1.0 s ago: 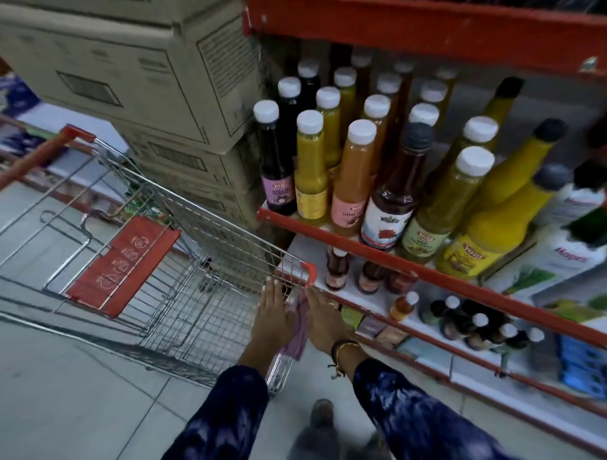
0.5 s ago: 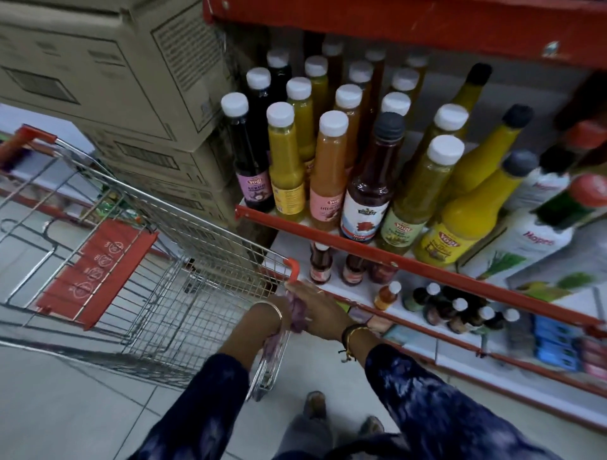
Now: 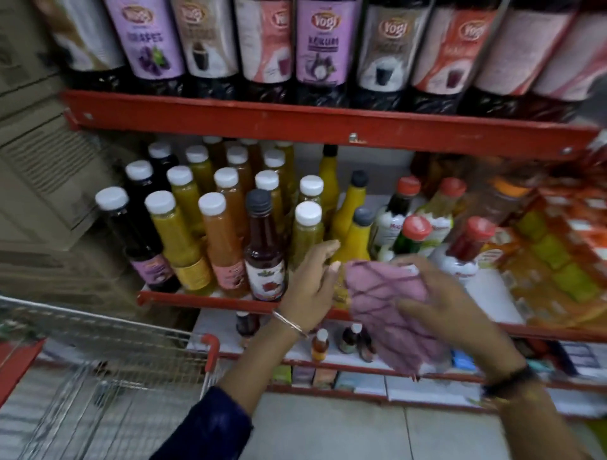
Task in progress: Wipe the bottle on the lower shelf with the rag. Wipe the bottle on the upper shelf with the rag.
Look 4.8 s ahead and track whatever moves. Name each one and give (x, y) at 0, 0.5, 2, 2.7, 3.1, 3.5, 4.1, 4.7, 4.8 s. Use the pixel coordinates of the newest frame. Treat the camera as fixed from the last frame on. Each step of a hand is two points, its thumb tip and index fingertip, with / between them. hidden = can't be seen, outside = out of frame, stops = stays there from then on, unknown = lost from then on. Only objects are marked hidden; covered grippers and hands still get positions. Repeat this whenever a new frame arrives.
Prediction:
pink patterned rag: (389, 313) (364, 217) (418, 228) (442, 277) (573, 97) outside (406, 59) (462, 53) outside
left hand: (339, 267)/(339, 247) (353, 246)/(352, 234) (411, 264)/(402, 239) (405, 268)/(401, 241) (437, 65)/(420, 62) outside outside outside outside
right hand: (397, 304)/(385, 277) (372, 241)/(356, 212) (440, 244)/(412, 217) (465, 276)/(439, 257) outside (379, 58)/outside (388, 106)/(374, 81) (428, 85)/(432, 27) (441, 27)/outside

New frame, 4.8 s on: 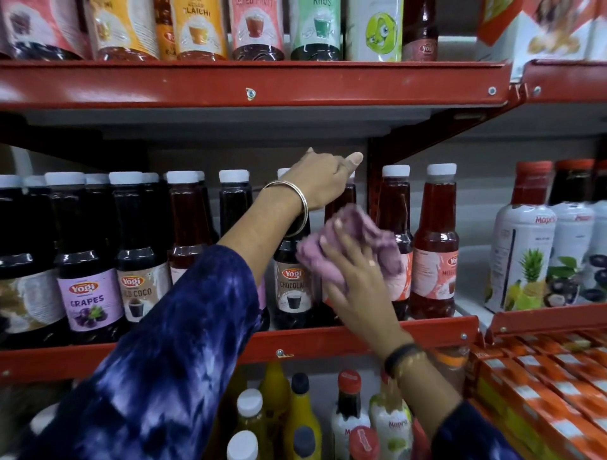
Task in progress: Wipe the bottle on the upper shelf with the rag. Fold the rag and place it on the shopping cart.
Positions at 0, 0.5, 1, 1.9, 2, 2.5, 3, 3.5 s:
pink patterned rag: (348, 247) (355, 287) (396, 263) (398, 224) (398, 255) (435, 382) outside outside
left hand: (356, 152)/(338, 190) (362, 151)/(345, 173) (415, 148)/(384, 178) (415, 150)/(396, 169) (414, 152)/(396, 168) (409, 294)/(410, 292) outside outside
right hand: (325, 274)/(319, 236) (355, 310)/(346, 280) (370, 290)/(385, 245) (375, 251)/(399, 205) (377, 277)/(397, 231) (468, 395)/(444, 387) outside outside

